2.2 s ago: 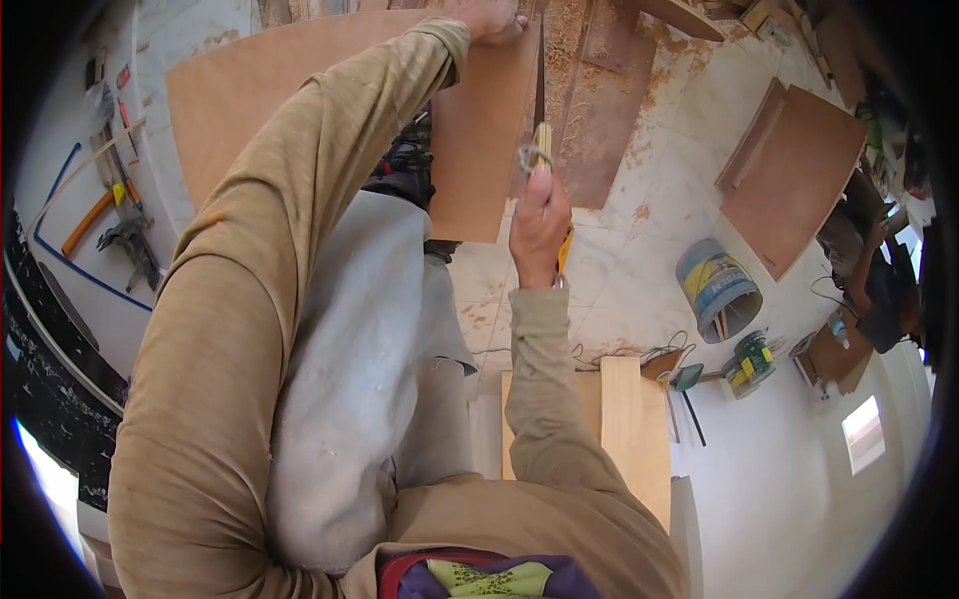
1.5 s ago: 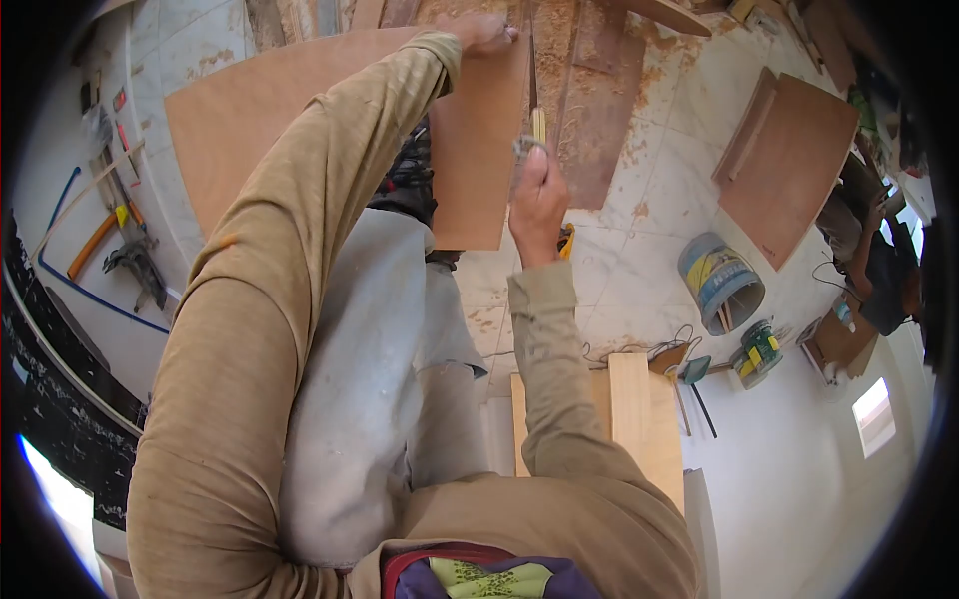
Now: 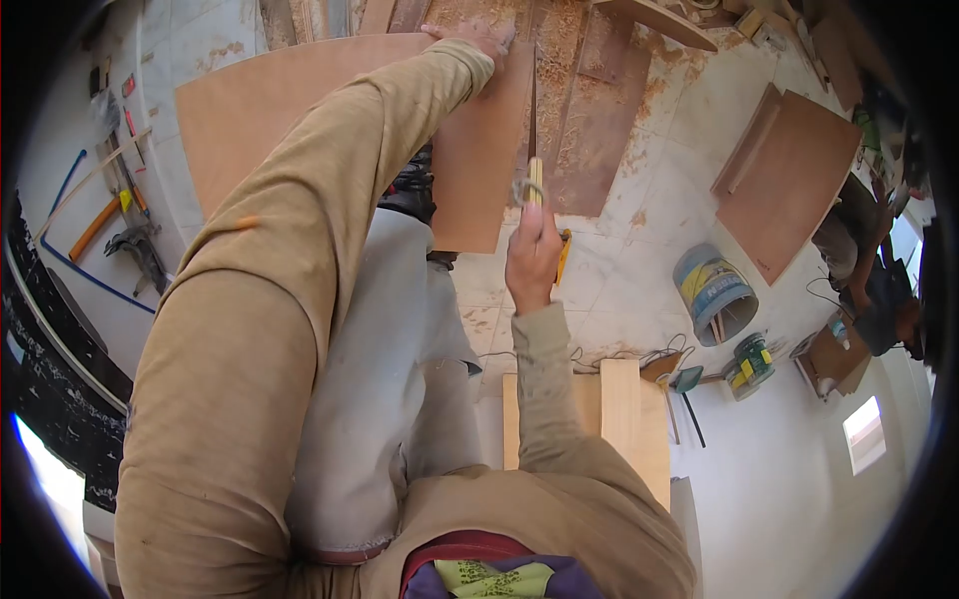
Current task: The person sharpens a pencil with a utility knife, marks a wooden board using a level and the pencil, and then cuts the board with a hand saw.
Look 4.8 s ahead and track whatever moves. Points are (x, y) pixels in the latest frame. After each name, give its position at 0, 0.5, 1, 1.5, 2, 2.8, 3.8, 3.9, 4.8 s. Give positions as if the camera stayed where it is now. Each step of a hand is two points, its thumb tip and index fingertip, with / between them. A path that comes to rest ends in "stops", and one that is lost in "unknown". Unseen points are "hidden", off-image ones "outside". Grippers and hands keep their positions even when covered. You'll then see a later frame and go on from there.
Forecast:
hand saw with yellow handle: (535, 156) (544, 46) (544, 30) (542, 25) (544, 22) (529, 188) (545, 24) (541, 29) (535, 142)
left hand: (484, 78)/(505, 32) (477, 78)/(501, 34) (480, 70)/(503, 30) (482, 70)/(501, 30) (483, 77)/(502, 33) (482, 73)/(503, 39) (477, 73)/(504, 28) (474, 73)/(502, 31) (466, 97)/(505, 33)
right hand: (534, 190)/(528, 170) (539, 77)/(538, 68) (540, 69)/(534, 66) (543, 59)/(534, 62) (539, 52)/(532, 53) (531, 216)/(527, 195) (541, 45)/(526, 52) (541, 59)/(525, 66) (533, 173)/(527, 160)

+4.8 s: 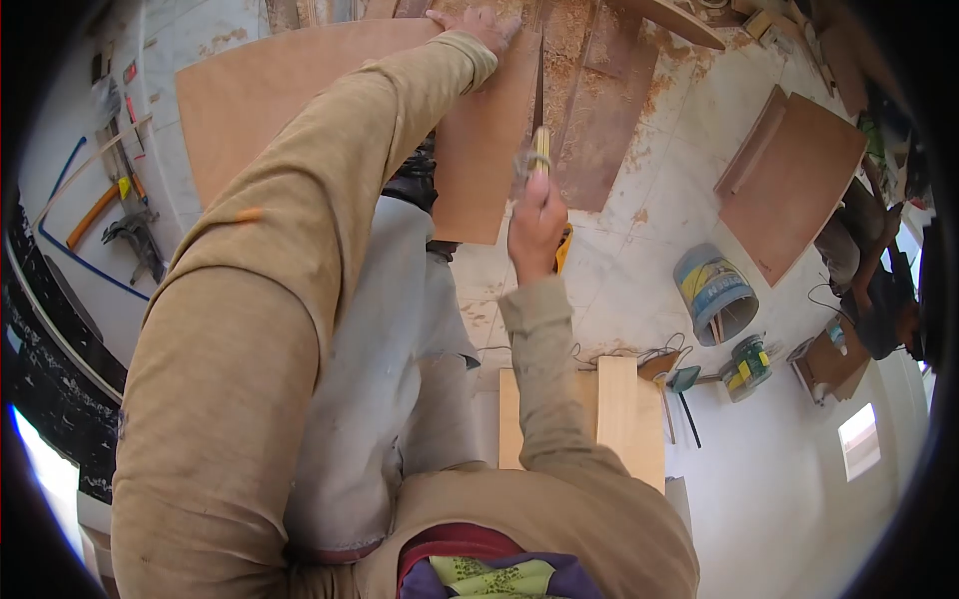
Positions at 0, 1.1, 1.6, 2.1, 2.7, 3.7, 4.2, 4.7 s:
hand saw with yellow handle: (541, 130) (542, 177) (541, 161) (539, 148) (543, 138) (552, 24) stops
left hand: (471, 84)/(513, 22) (472, 85)/(511, 24) (473, 82)/(510, 27) (474, 80)/(512, 25) (482, 67)/(511, 25) (492, 57)/(510, 27) (479, 76)/(511, 21) (478, 67)/(509, 22)
right hand: (538, 162)/(533, 149) (541, 211)/(535, 194) (536, 192)/(535, 175) (539, 172)/(533, 159) (545, 163)/(530, 159) (548, 60)/(537, 63) (550, 51)/(540, 52) (550, 41)/(541, 47)

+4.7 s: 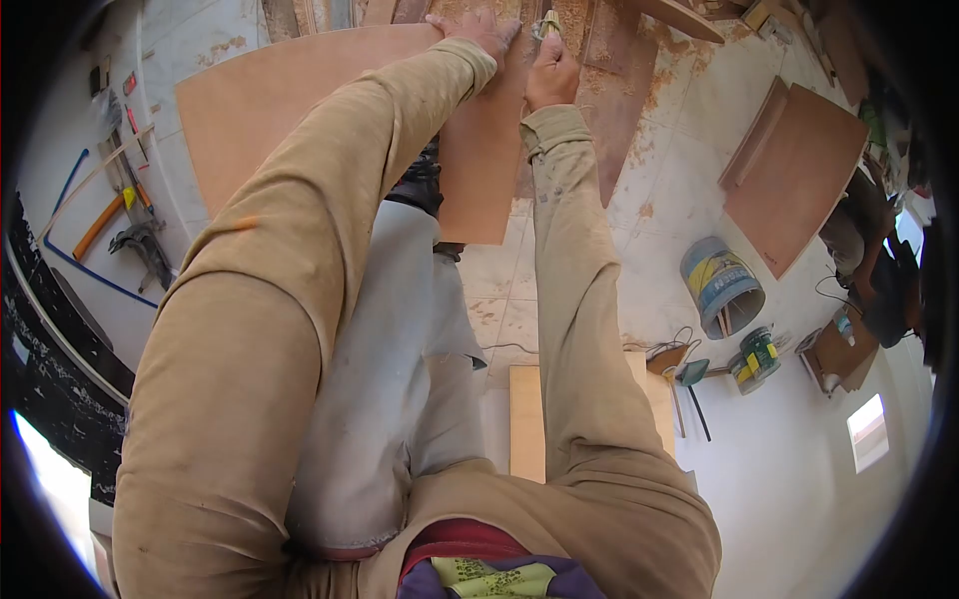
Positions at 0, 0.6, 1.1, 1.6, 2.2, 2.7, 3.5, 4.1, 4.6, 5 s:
hand saw with yellow handle: (551, 18) (545, 101) (543, 149) (539, 177) (544, 99) (542, 146) (551, 24) (550, 22) (551, 48) (537, 155)
right hand: (549, 42)/(540, 48) (545, 140)/(540, 129) (542, 177)/(537, 164) (539, 197)/(538, 174) (540, 139)/(536, 127) (541, 182)/(541, 162) (545, 60)/(533, 68) (547, 53)/(535, 58) (548, 71)/(543, 65) (535, 192)/(544, 168)

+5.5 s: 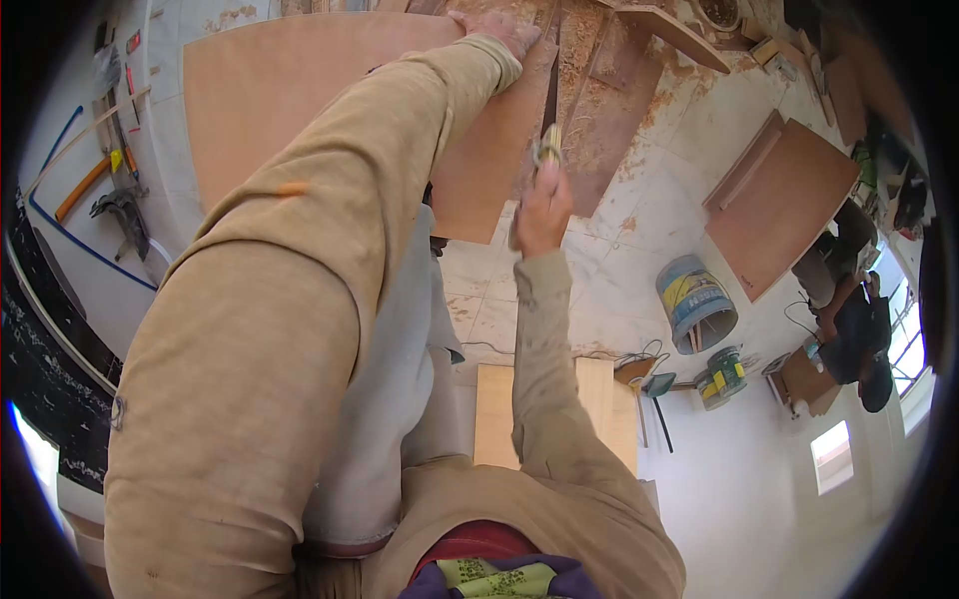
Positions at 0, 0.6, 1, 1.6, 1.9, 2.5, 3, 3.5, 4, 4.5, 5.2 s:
hand saw with yellow handle: (551, 127) (545, 144) (568, 47) (572, 43) (534, 207) (536, 179) (563, 55) (540, 191) (536, 200) (542, 167) (565, 31)
left hand: (488, 85)/(535, 31) (486, 86)/(534, 29) (522, 45)/(530, 28) (521, 45)/(531, 28) (494, 81)/(533, 30) (522, 37)/(525, 24) (497, 82)/(530, 25) (496, 82)/(533, 27) (500, 79)/(529, 31) (491, 78)/(530, 32) (504, 77)/(525, 28)
right hand: (549, 156)/(542, 148) (541, 177)/(532, 183) (566, 67)/(556, 80) (568, 72)/(557, 82) (535, 232)/(529, 225) (531, 212)/(525, 212) (549, 74)/(544, 80) (538, 218)/(527, 212) (533, 229)/(528, 220) (538, 192)/(531, 186) (565, 60)/(557, 65)

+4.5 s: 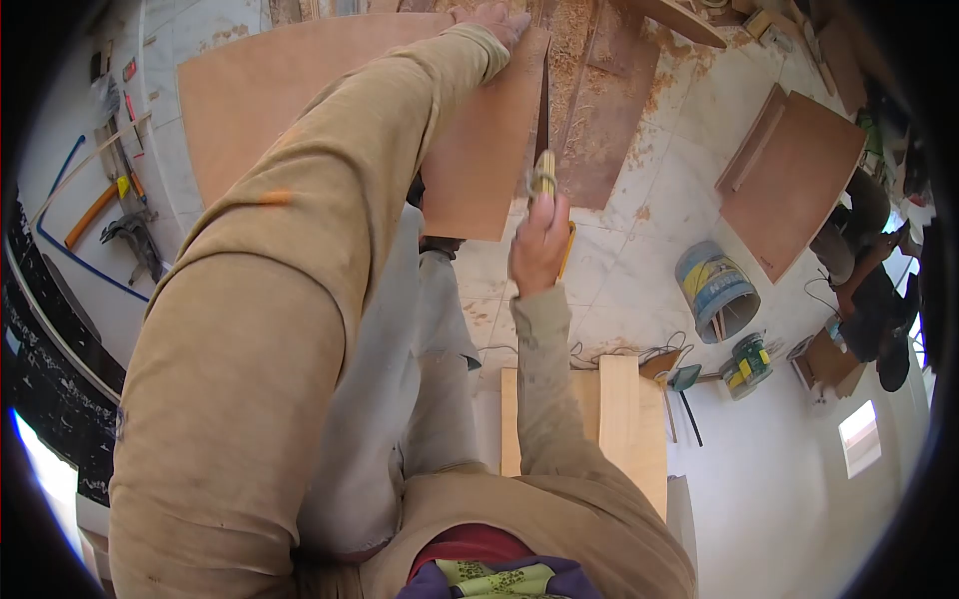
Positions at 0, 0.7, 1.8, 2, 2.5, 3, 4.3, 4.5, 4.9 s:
hand saw with yellow handle: (545, 151) (554, 15) (563, 16) (563, 16) (564, 17) (557, 76) (545, 192) (556, 33) (569, 31)
left hand: (485, 69)/(520, 19) (498, 66)/(514, 15) (492, 67)/(500, 49) (499, 62)/(507, 46) (495, 53)/(501, 22) (484, 81)/(504, 21) (496, 64)/(505, 20) (498, 48)/(498, 17) (474, 71)/(491, 9)
right hand: (544, 177)/(537, 173) (558, 43)/(551, 50) (581, 32)/(588, 44) (572, 38)/(579, 46) (569, 44)/(574, 44) (557, 114)/(555, 103) (546, 214)/(544, 197) (554, 71)/(542, 76) (554, 59)/(562, 54)

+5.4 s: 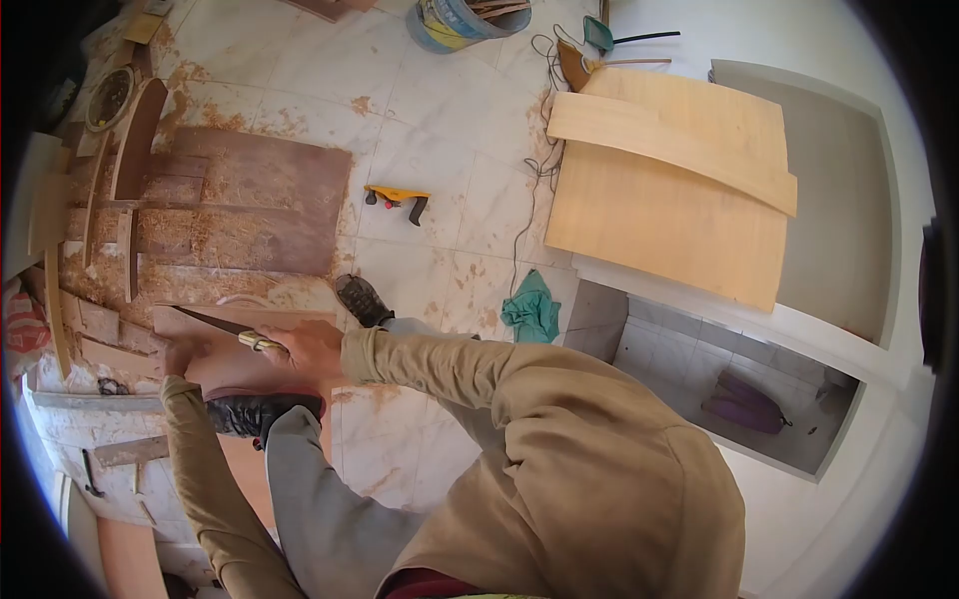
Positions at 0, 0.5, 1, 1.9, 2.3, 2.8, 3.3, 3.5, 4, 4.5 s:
hand saw with yellow handle: (243, 332) (215, 329) (194, 319) (243, 335) (161, 319) (150, 318) (147, 310) (251, 331) (222, 326) (211, 321)
left hand: (207, 346)/(195, 330) (197, 347)/(153, 335) (179, 329)/(136, 300) (197, 349)/(146, 330) (201, 352)/(157, 338) stops
right hand: (262, 350)/(254, 329) (235, 341)/(227, 320) (210, 343)/(216, 330) (262, 350)/(255, 328) (185, 323)/(189, 316) (174, 322)/(182, 316) (181, 317)/(184, 306) (251, 338)/(252, 327) (235, 334)/(234, 323) (222, 329)/(228, 320)

